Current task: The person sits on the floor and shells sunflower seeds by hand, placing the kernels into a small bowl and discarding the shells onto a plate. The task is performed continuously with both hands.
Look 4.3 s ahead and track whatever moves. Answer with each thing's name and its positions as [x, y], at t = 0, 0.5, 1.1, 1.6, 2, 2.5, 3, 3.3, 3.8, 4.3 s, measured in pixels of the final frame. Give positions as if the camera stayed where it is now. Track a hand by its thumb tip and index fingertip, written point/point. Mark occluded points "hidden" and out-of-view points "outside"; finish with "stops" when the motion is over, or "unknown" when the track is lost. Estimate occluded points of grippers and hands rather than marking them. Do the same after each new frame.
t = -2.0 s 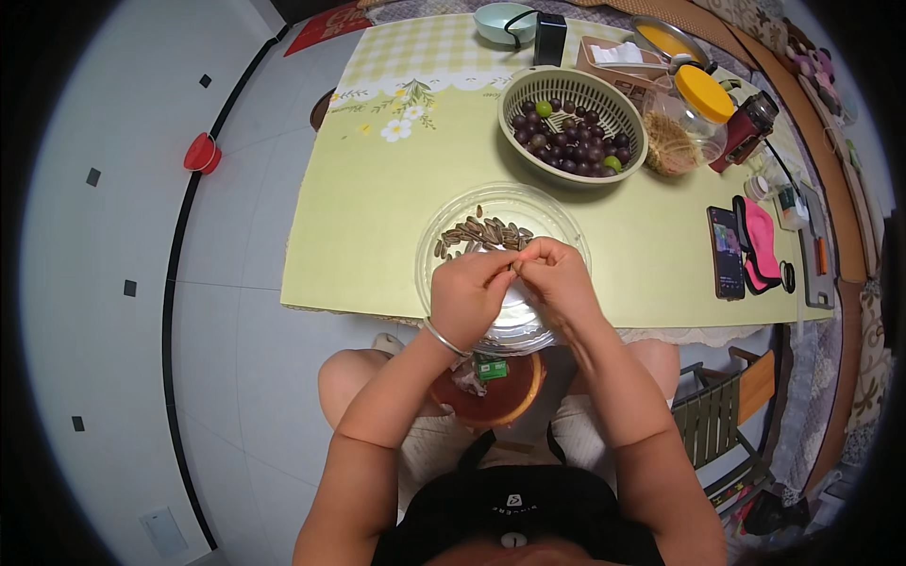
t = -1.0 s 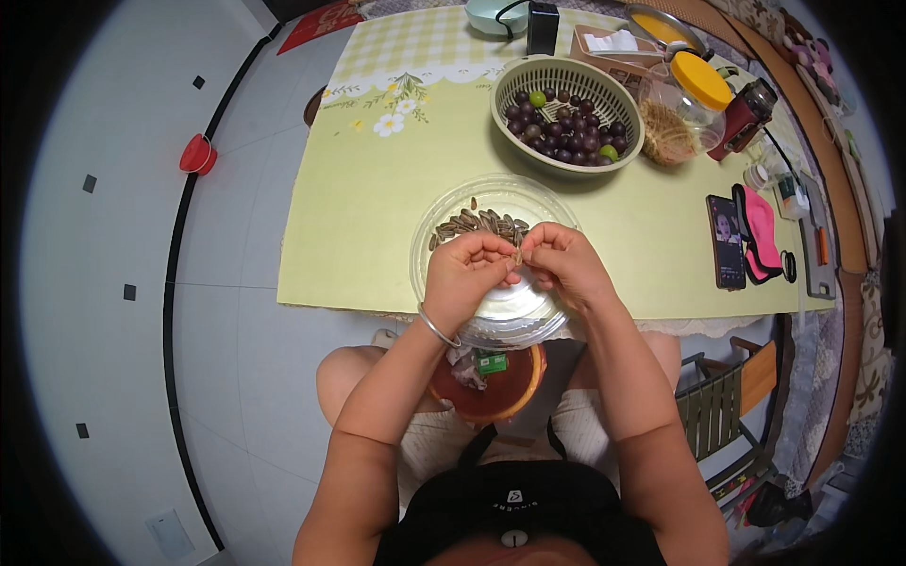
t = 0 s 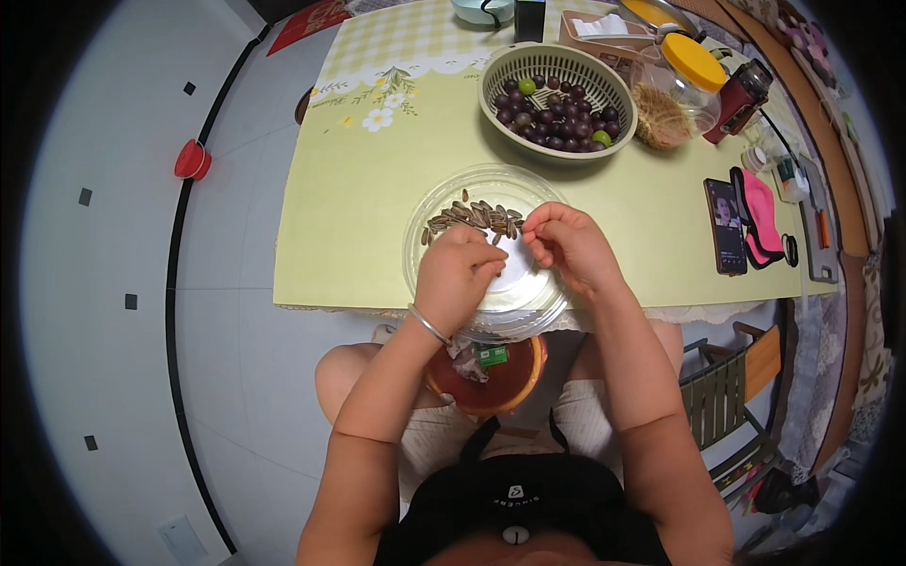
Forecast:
left hand: [497, 263]/[501, 253] [440, 240]/[439, 235] [445, 252]/[442, 250] [493, 250]/[497, 232] [495, 261]/[501, 242] [498, 258]/[496, 243] [494, 247]/[493, 238] [489, 248]/[490, 238] [487, 268]/[491, 269] [488, 264]/[487, 261]
right hand: [538, 226]/[529, 227] [527, 221]/[517, 234] [503, 240]/[498, 248] [498, 245]/[499, 246] [497, 247]/[502, 250] [504, 249]/[505, 251] [504, 247]/[504, 246] [518, 237]/[514, 232] [524, 239]/[514, 235] [514, 246]/[508, 248]

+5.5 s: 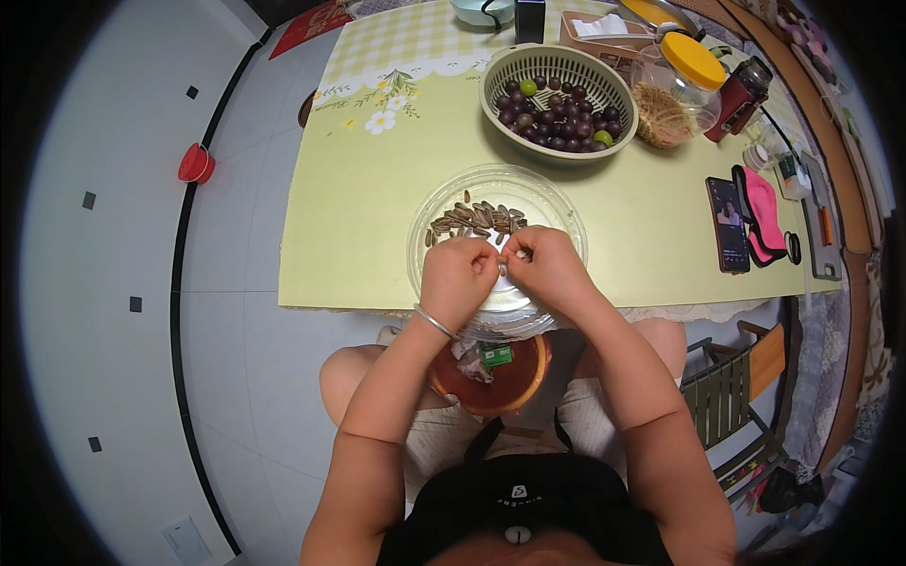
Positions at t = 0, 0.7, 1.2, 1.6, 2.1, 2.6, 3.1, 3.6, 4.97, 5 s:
left hand: [492, 260]/[491, 258] [491, 261]/[487, 265] [492, 261]/[489, 263] [492, 263]/[489, 265] [482, 264]/[478, 268] [464, 249]/[473, 238] [447, 246]/[451, 240] [487, 246]/[492, 231] [499, 261]/[501, 248] [499, 261]/[501, 248]
right hand: [509, 260]/[511, 255] [510, 256]/[510, 253] [505, 255]/[508, 249] [504, 256]/[506, 248] [510, 260]/[512, 254] [516, 225]/[502, 241] [523, 224]/[510, 231] [497, 247]/[496, 248] [497, 252]/[505, 256] [497, 253]/[505, 256]

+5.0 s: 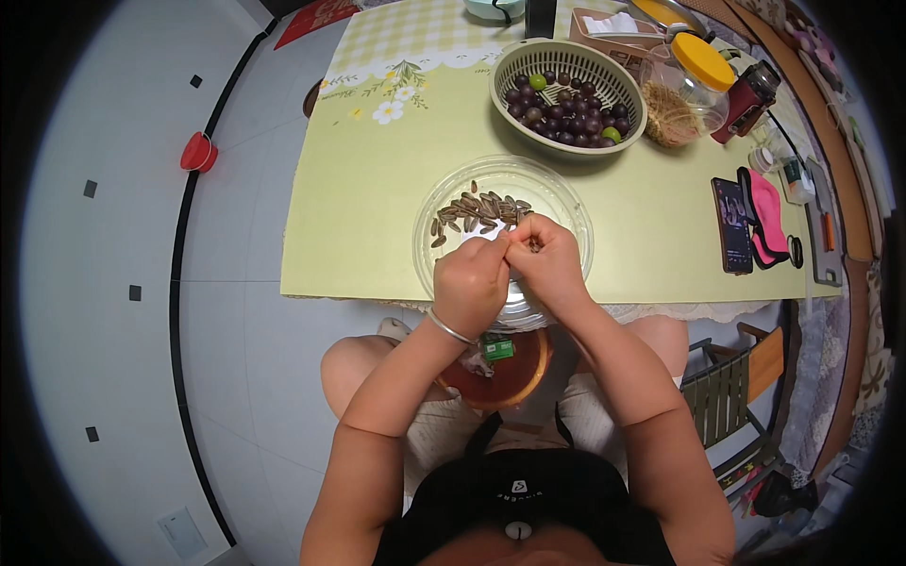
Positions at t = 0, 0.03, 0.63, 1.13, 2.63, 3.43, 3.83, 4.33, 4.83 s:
left hand: [506, 253]/[508, 240] [506, 252]/[508, 239] [507, 241]/[507, 224] [509, 249]/[513, 239] [511, 239]/[512, 234] stops
right hand: [503, 244]/[512, 248] [504, 244]/[512, 249] [513, 235]/[511, 235] [508, 239]/[512, 242] [527, 221]/[510, 228] [551, 205]/[539, 213] [534, 211]/[525, 219] stops

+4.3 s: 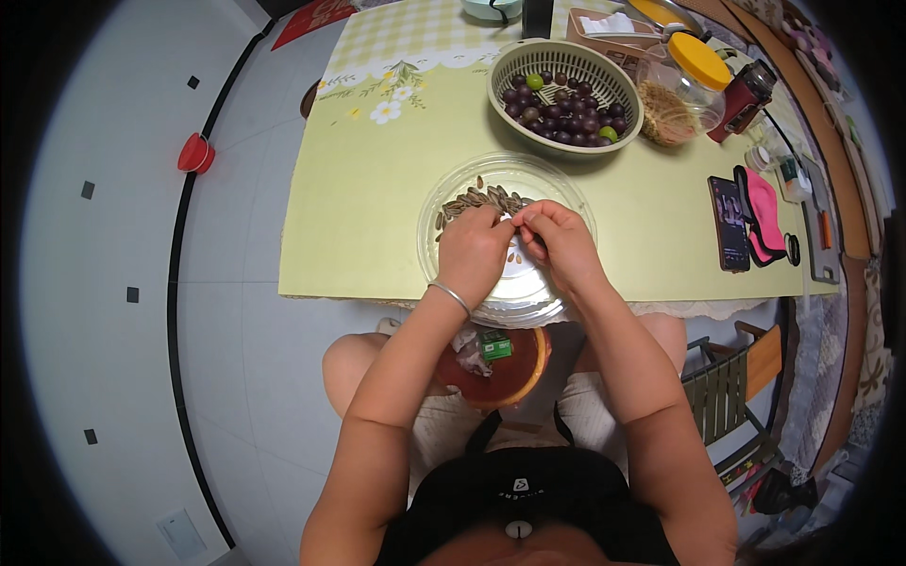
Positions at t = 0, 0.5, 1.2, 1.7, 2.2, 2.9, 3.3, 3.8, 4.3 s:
striped sunflower seed: hidden [511, 221] [527, 235] [516, 223] [513, 227] [512, 235] [510, 234] [510, 233] hidden
left hand: [504, 235]/[505, 232] [506, 237]/[511, 228] [523, 247]/[523, 233] [509, 231]/[506, 229] [507, 237]/[509, 226] [508, 242]/[509, 222] [500, 236]/[498, 223] [503, 232]/[503, 221] [499, 247]/[503, 243]
right hand: [526, 213]/[517, 222] [529, 211]/[518, 218] [536, 223]/[537, 224] [527, 228]/[529, 228] [511, 228]/[512, 230] [516, 231]/[520, 232] [514, 230]/[518, 231] [518, 227]/[520, 226] [554, 206]/[546, 201]

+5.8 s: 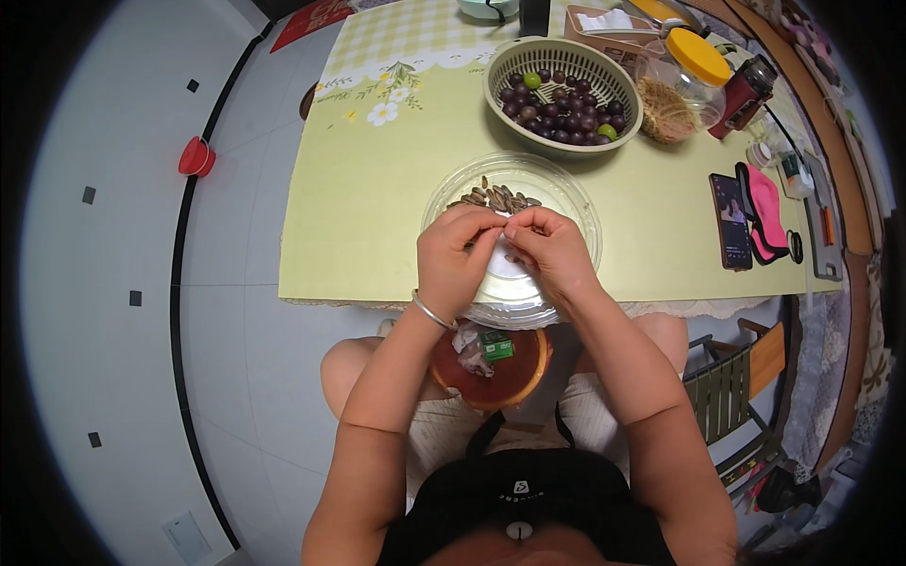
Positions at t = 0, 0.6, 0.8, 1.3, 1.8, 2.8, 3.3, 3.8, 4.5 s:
striped sunflower seed: hidden hidden hidden hidden hidden hidden [493, 209] [508, 230] [508, 238]
left hand: [496, 231]/[500, 214] [501, 246]/[504, 230] [502, 248]/[503, 225] [500, 235]/[499, 221] [495, 231]/[497, 224] [473, 232]/[475, 226] [485, 225]/[490, 208] [504, 246]/[504, 233] [495, 235]/[499, 220]
right hand: [506, 230]/[507, 229] [507, 239]/[508, 240] [509, 235]/[511, 235] [513, 227]/[515, 228] [515, 225]/[517, 227] [544, 202]/[536, 221] [517, 217]/[513, 217] [505, 237]/[508, 239] [519, 227]/[521, 228]

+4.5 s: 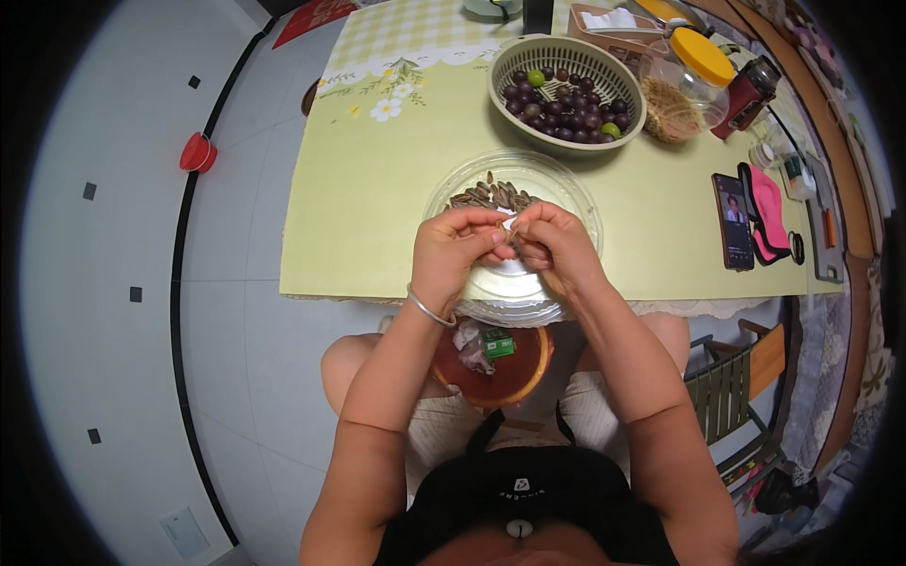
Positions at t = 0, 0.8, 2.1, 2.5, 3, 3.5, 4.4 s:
striped sunflower seed: hidden hidden hidden [481, 217] [509, 227] stops
left hand: [498, 232]/[502, 217] [500, 248]/[503, 243] [460, 238]/[462, 239] [476, 225]/[477, 218] [500, 241]/[505, 227] [503, 248]/[505, 237] [503, 233]/[504, 216]
right hand: [522, 225]/[524, 225] [536, 220]/[532, 213] [523, 211]/[511, 225] [504, 232]/[502, 234] [508, 233]/[511, 237] [509, 240]/[510, 242] [516, 231]/[516, 231]

